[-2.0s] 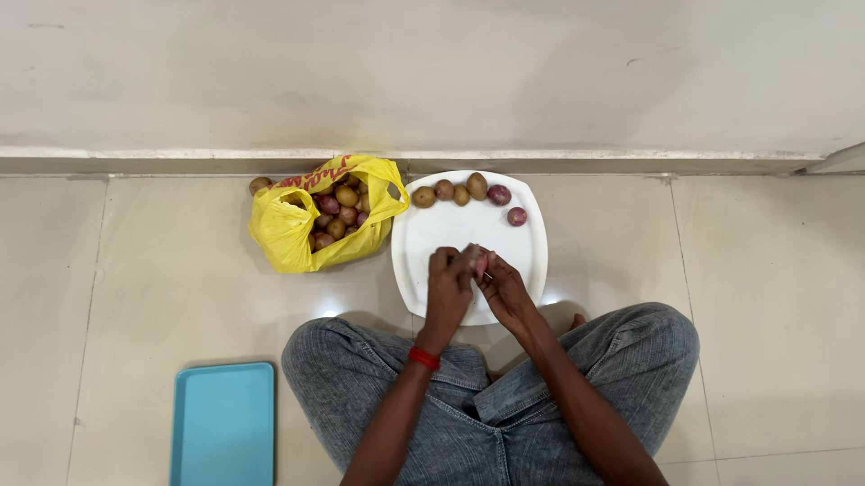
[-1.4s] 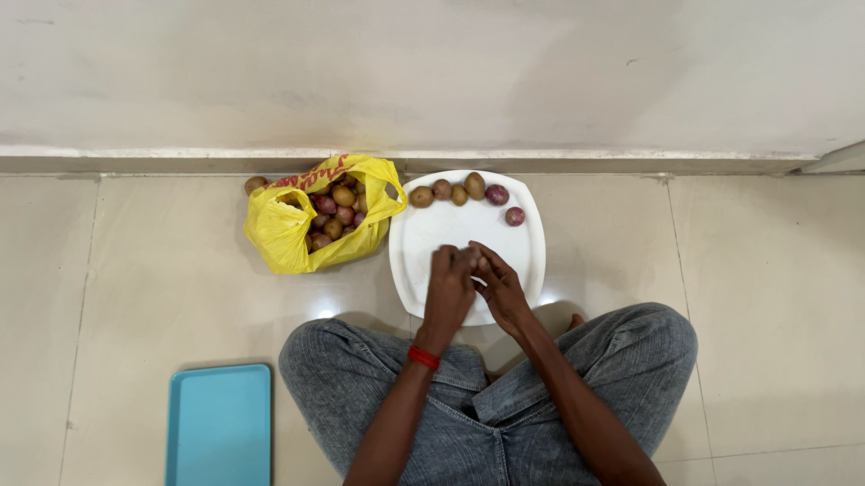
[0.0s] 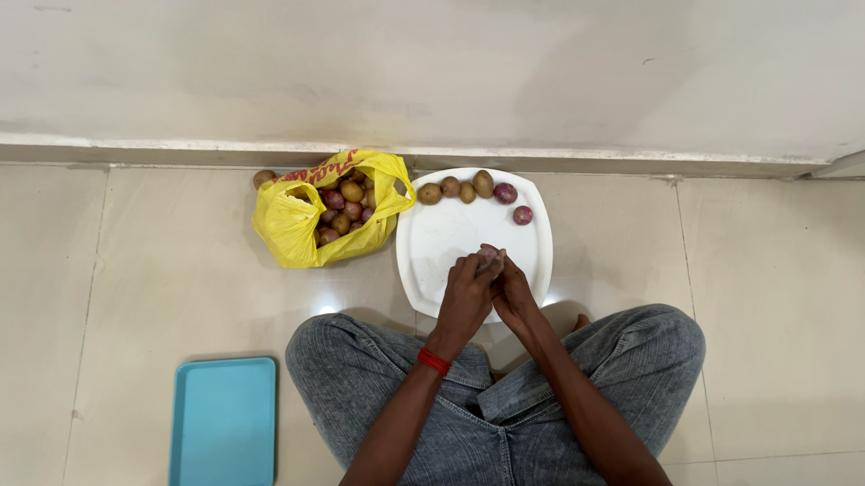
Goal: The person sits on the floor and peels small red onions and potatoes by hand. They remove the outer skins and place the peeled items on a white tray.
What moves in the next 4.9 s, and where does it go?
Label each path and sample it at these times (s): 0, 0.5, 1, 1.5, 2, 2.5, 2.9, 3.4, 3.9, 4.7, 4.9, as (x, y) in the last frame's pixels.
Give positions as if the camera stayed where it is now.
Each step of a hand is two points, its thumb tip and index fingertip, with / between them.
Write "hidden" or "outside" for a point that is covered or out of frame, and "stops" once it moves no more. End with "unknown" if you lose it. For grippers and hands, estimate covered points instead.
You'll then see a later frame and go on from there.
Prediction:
left hand: (489, 279)/(502, 258) (480, 278)/(493, 257) (474, 259)/(475, 247) (477, 270)/(486, 254) (474, 261)/(478, 249) (483, 272)/(493, 254) (487, 273)/(495, 255) (489, 275)/(497, 261) (481, 270)/(490, 258) (480, 269)/(490, 255) (477, 263)/(482, 250)

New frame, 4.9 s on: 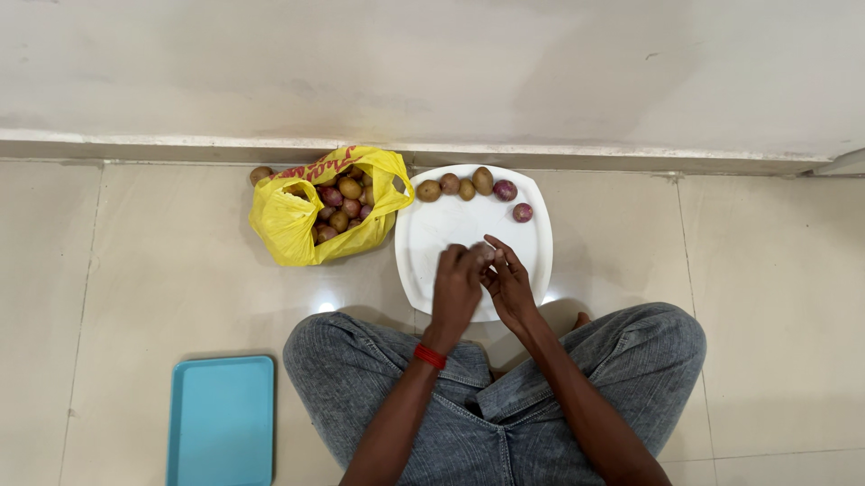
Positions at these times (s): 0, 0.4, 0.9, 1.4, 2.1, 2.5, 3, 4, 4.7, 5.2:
left hand: (478, 262)/(484, 249) (476, 261)/(482, 247) (494, 269)/(501, 249) (488, 263)/(489, 249) (484, 265)/(488, 252) (473, 256)/(476, 249) (482, 268)/(489, 247) (483, 273)/(496, 253) (488, 280)/(496, 255) (474, 259)/(476, 249)

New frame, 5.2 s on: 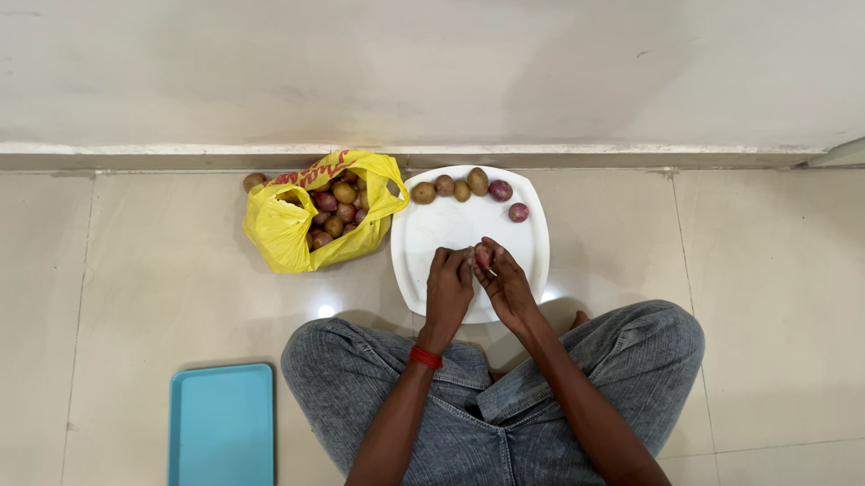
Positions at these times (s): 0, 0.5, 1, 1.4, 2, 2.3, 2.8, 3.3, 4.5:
left hand: (469, 259)/(470, 249) (462, 259)/(471, 243) (466, 269)/(479, 251) (459, 263)/(470, 248) (468, 271)/(478, 256) (457, 257)/(462, 247) (472, 269)/(480, 251) (476, 280)/(493, 259) (459, 261)/(467, 248)
right hand: (501, 249)/(484, 241) (486, 258)/(477, 246) (475, 268)/(480, 239) (469, 273)/(477, 238) (474, 273)/(480, 232) (475, 267)/(469, 247) (493, 255)/(480, 245) (497, 253)/(483, 245) (472, 275)/(483, 236)

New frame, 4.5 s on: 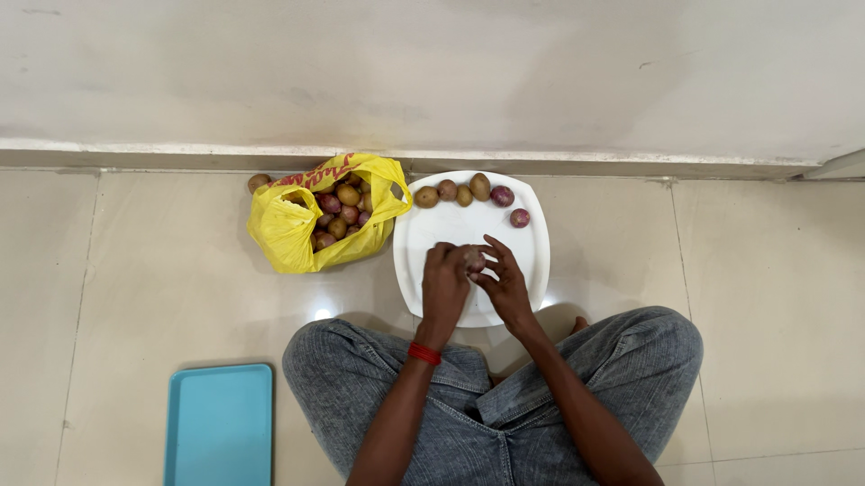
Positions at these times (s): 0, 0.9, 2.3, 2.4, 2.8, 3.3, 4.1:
left hand: (461, 262)/(469, 249) (462, 254)/(467, 244) (480, 281)/(479, 255) (479, 284)/(477, 260) (480, 284)/(476, 269) (482, 278)/(479, 264) (458, 256)/(458, 246)
right hand: (473, 276)/(484, 238) (476, 273)/(483, 239) (482, 258)/(477, 260) (482, 257)/(478, 262) (482, 259)/(480, 263) (484, 257)/(482, 261) (490, 258)/(480, 243)

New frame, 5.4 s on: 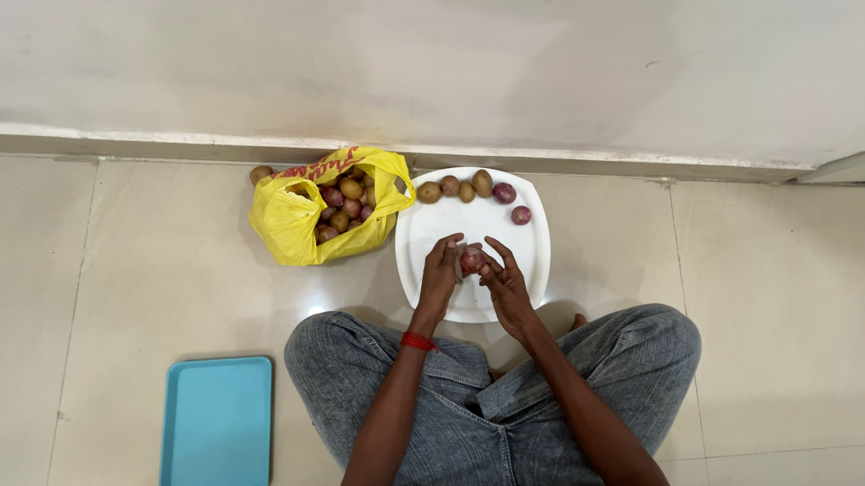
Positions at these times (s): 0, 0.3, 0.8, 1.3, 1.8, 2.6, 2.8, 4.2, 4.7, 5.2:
small red onion: (472, 259) (480, 255) (479, 261) (477, 261) (474, 261) (488, 234) (496, 228) (469, 252) (478, 252) (467, 252)
left hand: (451, 241)/(465, 236) (457, 253)/(465, 246) (485, 266)/(477, 252) (482, 254)/(478, 252) (427, 230)/(428, 228) (398, 239)/(391, 243) (390, 248)/(390, 223) (455, 256)/(458, 235) (468, 269)/(478, 248) (450, 244)/(453, 237)
right hand: (483, 267)/(485, 240) (494, 257)/(486, 243) (492, 257)/(475, 248) (493, 257)/(478, 252) (488, 257)/(474, 247) (484, 243)/(490, 221) (496, 236)/(493, 217) (487, 246)/(469, 238) stops

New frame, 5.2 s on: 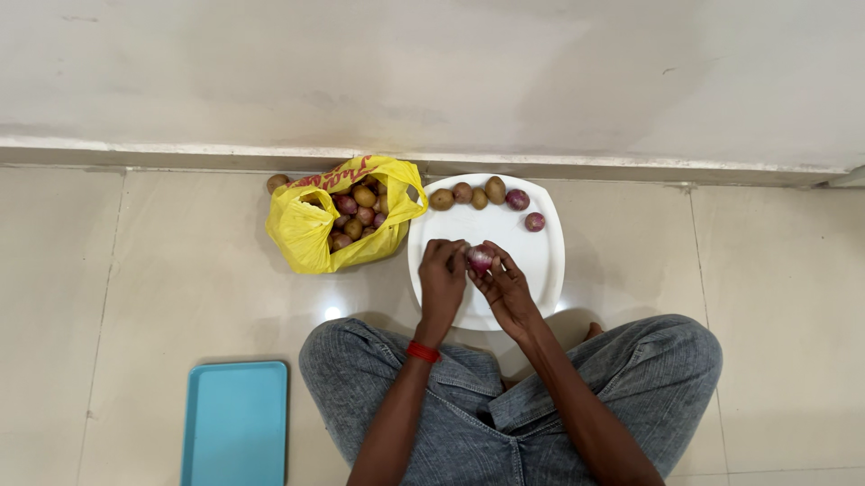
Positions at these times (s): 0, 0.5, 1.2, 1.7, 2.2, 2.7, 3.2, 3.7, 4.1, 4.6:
left hand: (461, 249)/(465, 243) (471, 261)/(480, 249) (462, 254)/(468, 241) (467, 256)/(476, 244) (461, 251)/(469, 240) (445, 247)/(447, 238) (337, 196)/(334, 197) (489, 281)/(497, 256) (473, 265)/(485, 248) (491, 278)/(499, 255)

